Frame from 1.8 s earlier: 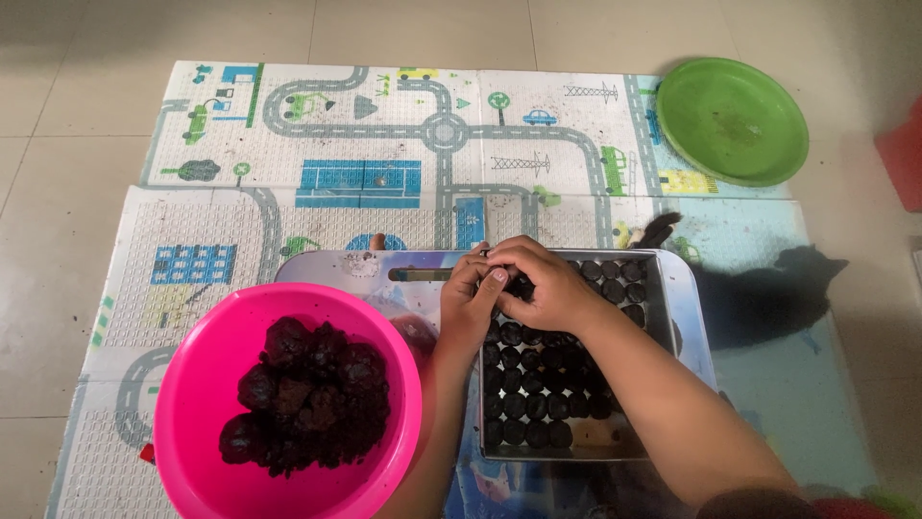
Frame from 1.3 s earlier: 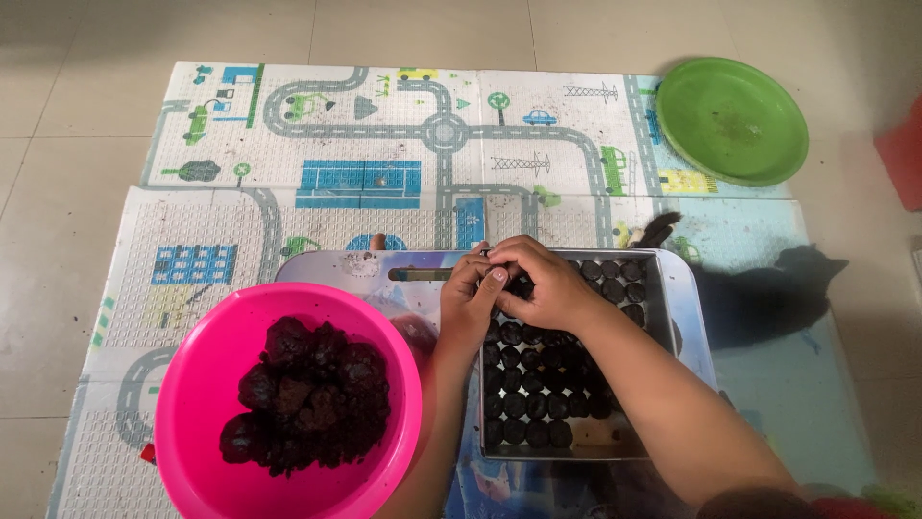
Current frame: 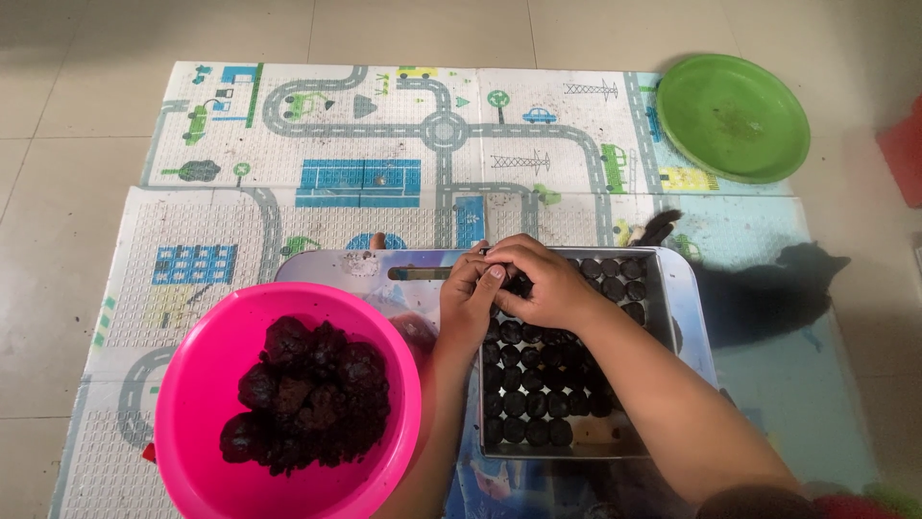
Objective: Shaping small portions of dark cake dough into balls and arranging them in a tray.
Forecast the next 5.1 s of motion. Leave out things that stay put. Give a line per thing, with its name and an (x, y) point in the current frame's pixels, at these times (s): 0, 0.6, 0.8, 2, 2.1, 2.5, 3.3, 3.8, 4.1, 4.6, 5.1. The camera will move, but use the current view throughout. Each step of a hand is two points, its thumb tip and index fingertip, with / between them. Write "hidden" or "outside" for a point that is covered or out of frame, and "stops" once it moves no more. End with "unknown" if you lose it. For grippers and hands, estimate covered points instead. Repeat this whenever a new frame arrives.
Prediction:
small dark dough ball: (509, 274) (508, 274) (508, 273) (502, 266) (498, 266) (499, 265) (500, 258) (487, 249) (493, 247) stops
left hand: (502, 267)/(502, 288) (501, 266)/(500, 289) (501, 266)/(499, 289) (497, 263)/(502, 284) (489, 262)/(497, 288) (484, 260)/(503, 271) (481, 256)/(486, 242) (478, 249)/(481, 241) (483, 253)/(483, 234) (491, 253)/(485, 235) (483, 248)/(487, 237)
right hand: (488, 290)/(488, 263) (488, 289)/(487, 263) (488, 289)/(487, 264) (490, 284)/(496, 251) (490, 280)/(497, 252) (493, 275)/(493, 250) (496, 271)/(497, 238) (493, 260)/(490, 244) (506, 246)/(503, 237) (512, 238)/(506, 253) (495, 254)/(497, 262)

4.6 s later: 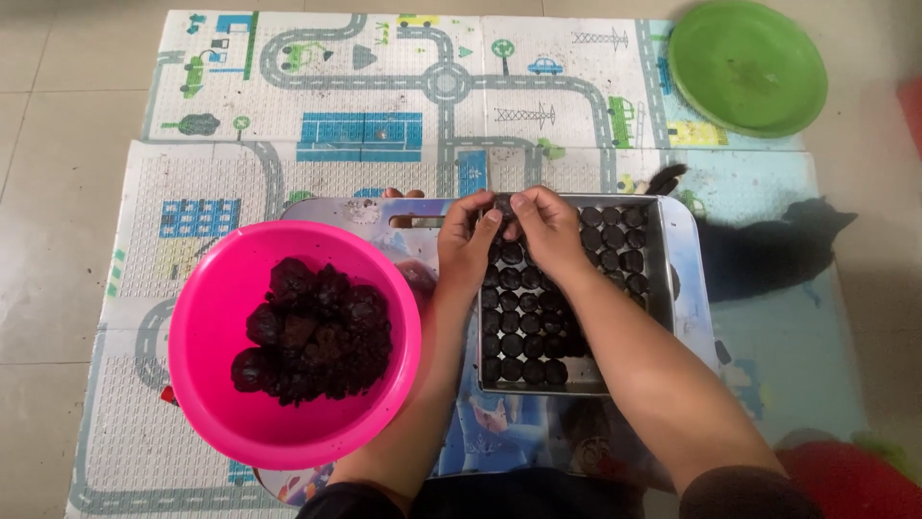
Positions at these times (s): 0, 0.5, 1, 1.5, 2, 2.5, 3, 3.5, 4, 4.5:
left hand: (496, 212)/(490, 195) (488, 207)/(491, 197) (489, 206)/(495, 213) (498, 208)/(497, 212) (512, 214)/(503, 215) (512, 218)/(500, 216) (498, 213)/(493, 199) (497, 217)/(494, 195) (498, 213)/(487, 183) (504, 215)/(495, 188)
right hand: (516, 198)/(510, 213) (499, 214)/(501, 222) (510, 201)/(500, 224) (514, 202)/(506, 203) (517, 201)/(508, 203) (524, 203)/(514, 205) (520, 207)/(508, 198) (523, 205)/(518, 197) (520, 215)/(514, 183) (523, 209)/(512, 182)

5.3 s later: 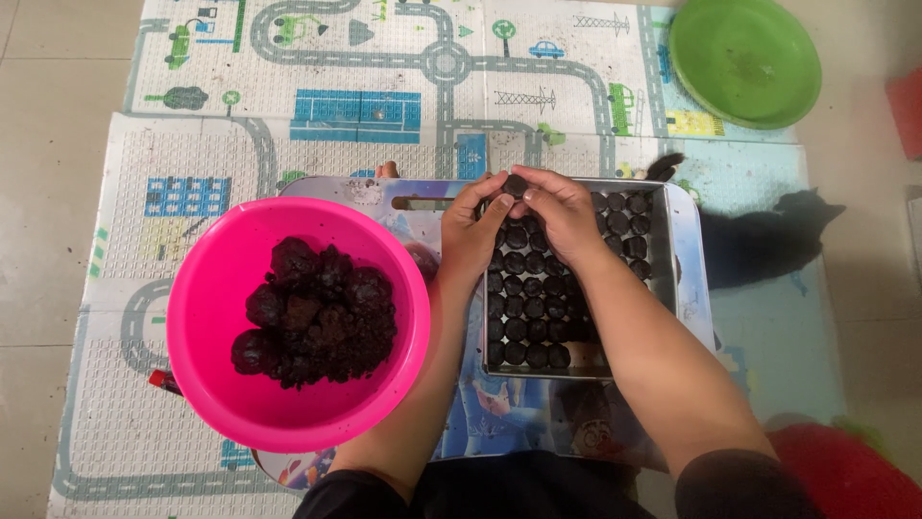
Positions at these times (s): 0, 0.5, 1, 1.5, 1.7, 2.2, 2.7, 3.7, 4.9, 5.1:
small dark dough ball: (514, 186) (511, 185) (509, 191) (510, 194) (510, 194) (512, 198) (515, 206) (518, 212) stops
left hand: (509, 196)/(502, 171) (507, 197)/(498, 171) (502, 193)/(500, 176) (500, 196)/(500, 182) (501, 196)/(499, 180) (500, 195)/(503, 186) (506, 199)/(513, 202) (506, 200)/(513, 211) (510, 203)/(512, 227) (509, 201)/(514, 225)
right hand: (527, 194)/(517, 167) (515, 199)/(513, 168) (514, 203)/(513, 176) (509, 205)/(509, 179) (509, 205)/(509, 179) (508, 209)/(509, 183) (500, 217)/(507, 189) (502, 221)/(502, 188) (493, 223)/(500, 187) (495, 221)/(497, 194)

